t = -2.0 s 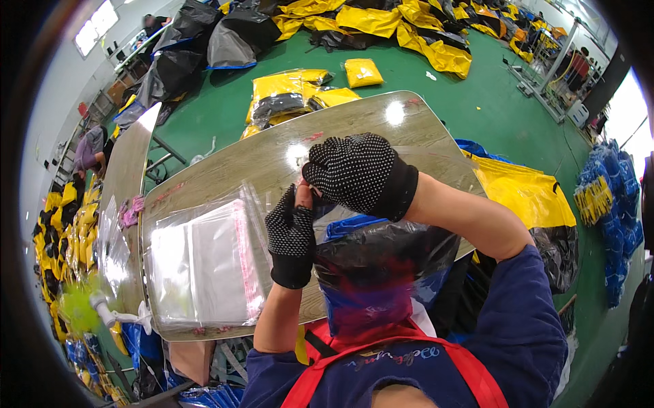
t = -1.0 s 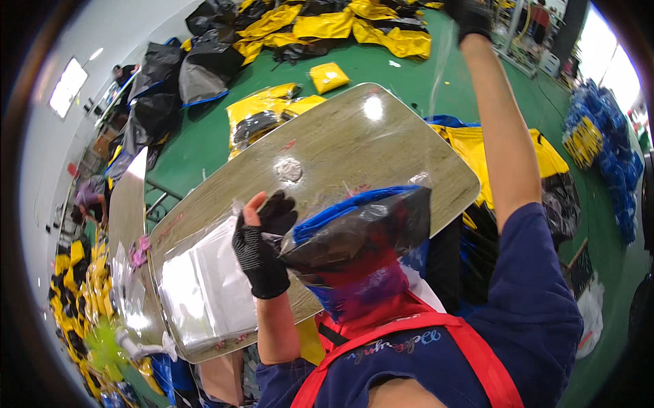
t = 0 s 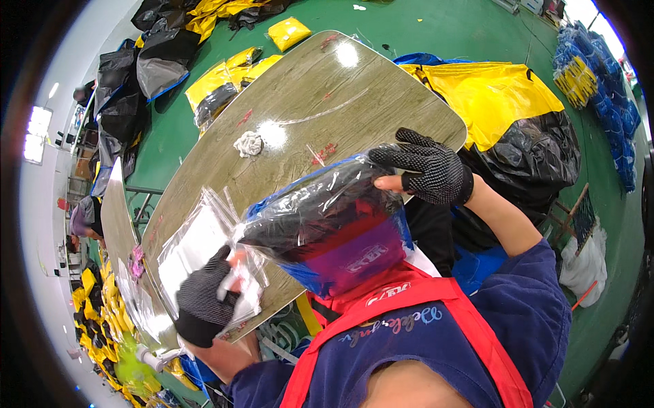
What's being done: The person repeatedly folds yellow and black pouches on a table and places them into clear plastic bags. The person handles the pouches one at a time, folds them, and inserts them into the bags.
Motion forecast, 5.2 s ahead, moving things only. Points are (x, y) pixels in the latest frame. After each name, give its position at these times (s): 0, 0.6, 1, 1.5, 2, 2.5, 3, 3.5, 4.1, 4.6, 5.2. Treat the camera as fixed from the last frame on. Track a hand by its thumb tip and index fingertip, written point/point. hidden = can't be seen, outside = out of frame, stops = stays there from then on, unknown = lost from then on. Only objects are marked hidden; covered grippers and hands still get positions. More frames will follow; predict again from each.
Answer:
blue and black pouch in clear bag: (332, 224) (308, 247) (162, 101) (220, 81) stops
yellow and black pouch: (501, 117) (501, 117) (498, 116) (494, 119) (364, 163) (313, 175) (309, 164) (329, 211) (337, 221) (335, 205) (306, 213)
left hand: (234, 282)/(234, 262) (267, 233)/(249, 199) (161, 155)/(165, 154) (274, 81)/(315, 95) (181, 171)/(175, 165) (193, 231)/(191, 228) (357, 199)/(348, 157) (228, 248)/(218, 235) (301, 291)/(285, 256) (365, 235)/(374, 215) (228, 297)/(228, 293)
right hand: (395, 185)/(373, 180) (442, 119)/(437, 113) (449, 121)/(455, 118) (421, 202)/(409, 187) (393, 158)/(398, 137) (429, 103)/(433, 92) (313, 25)/(315, 23) (436, 189)/(410, 192) (410, 185)/(397, 135) (373, 225)/(375, 215) (361, 155)/(369, 150)

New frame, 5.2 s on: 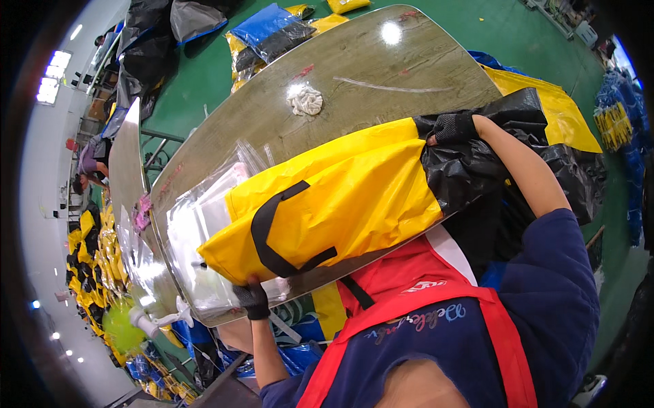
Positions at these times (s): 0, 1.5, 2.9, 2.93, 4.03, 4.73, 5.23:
yellow and black pouch: (368, 194) (360, 192) (398, 191) (400, 193) (417, 141) (421, 145) (416, 183)
clear plastic bag: (204, 235) (204, 235) (204, 235) (204, 235) (204, 235) (219, 255) (277, 222)
left hand: (249, 270)/(248, 264) (447, 184)/(446, 145) (430, 167)/(433, 141) (430, 166)/(433, 140) (381, 159)/(371, 152) (253, 236)/(240, 219) (329, 200)/(330, 182)
right hand: (427, 143)/(432, 139) (435, 200)/(433, 177) (371, 231)/(367, 216) (375, 235)/(370, 221) (464, 151)/(455, 142) (468, 152)/(459, 142) (468, 167)/(455, 148)

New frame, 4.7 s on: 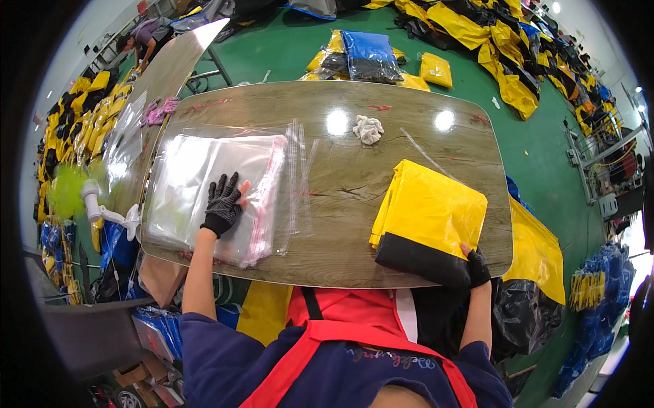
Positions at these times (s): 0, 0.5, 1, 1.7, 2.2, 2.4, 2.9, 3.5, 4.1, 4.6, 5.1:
yellow and black pouch: (429, 221) (411, 247) (340, 280) (342, 278) (332, 274) (341, 275) (344, 279) (357, 282) (373, 287) (366, 286) (360, 283)
clear plastic bag: (220, 194) (311, 197) (331, 191) (351, 177) (356, 178) (358, 181) (362, 180) (375, 212) (397, 241) (386, 247) (384, 254)
left hand: (245, 203)/(244, 181) (337, 217)/(346, 204) (330, 242)/(344, 225) (293, 244)/(280, 214) (281, 229)/(282, 209) (289, 234)/(292, 216) (294, 247)/(296, 229) (319, 317)/(319, 283) (329, 267)/(333, 255) (322, 292)/(323, 273) (319, 262)/(328, 258)
right hand: (463, 247)/(458, 236) (460, 256)/(456, 237) (391, 267)/(388, 250) (394, 247)/(390, 236) (399, 238)/(393, 239) (405, 231)/(400, 231) (413, 251)/(408, 245) (397, 308)/(402, 279) (426, 297)/(414, 289) (401, 315)/(405, 300) (406, 294)/(408, 277)

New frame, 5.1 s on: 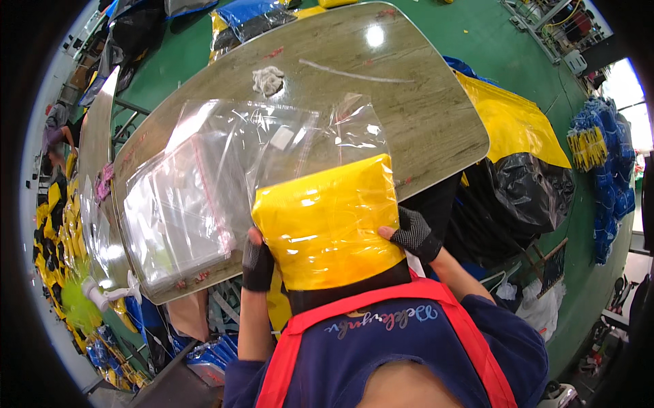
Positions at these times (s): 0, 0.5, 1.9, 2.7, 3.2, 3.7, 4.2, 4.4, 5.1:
yellow and black pouch: (329, 231) (344, 225) (321, 180) (343, 158) (391, 91) (366, 84) (360, 136) (338, 138) (401, 231)
clear plastic bag: (325, 194) (329, 201) (317, 166) (320, 152) (371, 81) (341, 82) (355, 138) (337, 141) (392, 178)
left hand: (278, 231)/(290, 222) (297, 241)/(299, 229) (298, 232)/(281, 208) (338, 231)/(338, 182) (354, 150)/(299, 108) (367, 192)/(354, 147) (256, 154)/(257, 91) (223, 126)/(233, 109) (91, 137)/(151, 107)
right hand: (380, 221)/(378, 202) (393, 198)/(387, 189) (367, 219)/(379, 192) (389, 208)/(405, 167) (426, 145)/(437, 114) (428, 138)/(442, 81) (439, 109)/(423, 106) (421, 97)/(408, 94) (570, 39)/(527, 45)

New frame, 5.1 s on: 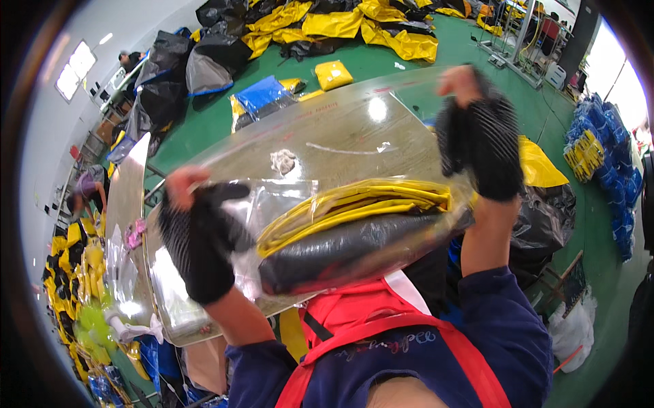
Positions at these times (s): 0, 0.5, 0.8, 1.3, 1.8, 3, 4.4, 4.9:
yellow and black pouch: (358, 235) (362, 256) (359, 252) (358, 249) (357, 249) (357, 230) (337, 74) (337, 74)
yellow and black pouch: (536, 184) (536, 184) (536, 184) (536, 184) (536, 184) (536, 184) (484, 220) (409, 204)
clear plastic bag: (347, 204) (358, 236) (354, 233) (354, 230) (353, 232) (356, 227) (337, 74) (337, 74)
left hand: (181, 176)/(213, 170) (268, 180)/(293, 182) (284, 185)/(293, 186) (287, 180)/(301, 182) (294, 184)/(303, 184) (273, 227)/(285, 221) (302, 139)/(300, 138) (306, 132)/(312, 151)
right hand: (457, 78)/(435, 99) (309, 176)/(306, 171) (287, 179)/(289, 176) (294, 180)/(296, 177) (298, 177)/(299, 174) (417, 211)/(403, 201) (371, 323)/(368, 318) (483, 228)/(493, 230)

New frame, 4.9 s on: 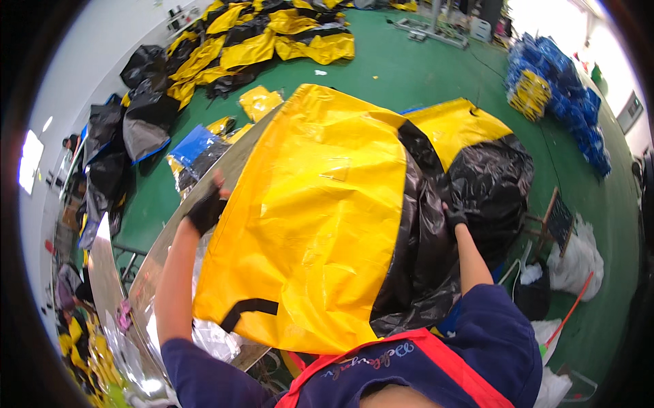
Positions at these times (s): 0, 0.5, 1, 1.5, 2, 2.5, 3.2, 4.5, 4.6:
yellow and black pouch: (337, 219) (330, 225) (238, 278) (245, 258) (254, 246) (259, 237) (264, 248) (281, 263) (278, 265)
left hand: (226, 181)/(241, 195) (246, 203)/(246, 198) (153, 331)/(149, 330) (238, 256)/(222, 234) (259, 260)/(247, 240) (336, 242)/(331, 217) (336, 213)/(331, 188) (199, 223)/(194, 203) (234, 201)/(231, 184)
right hand: (441, 203)/(452, 201) (473, 191)/(481, 186) (406, 128)/(413, 119) (315, 180)/(322, 176) (301, 184)/(290, 175) (302, 151)/(306, 121) (298, 191)/(289, 176) (355, 215)/(339, 200) (333, 195)/(324, 179)

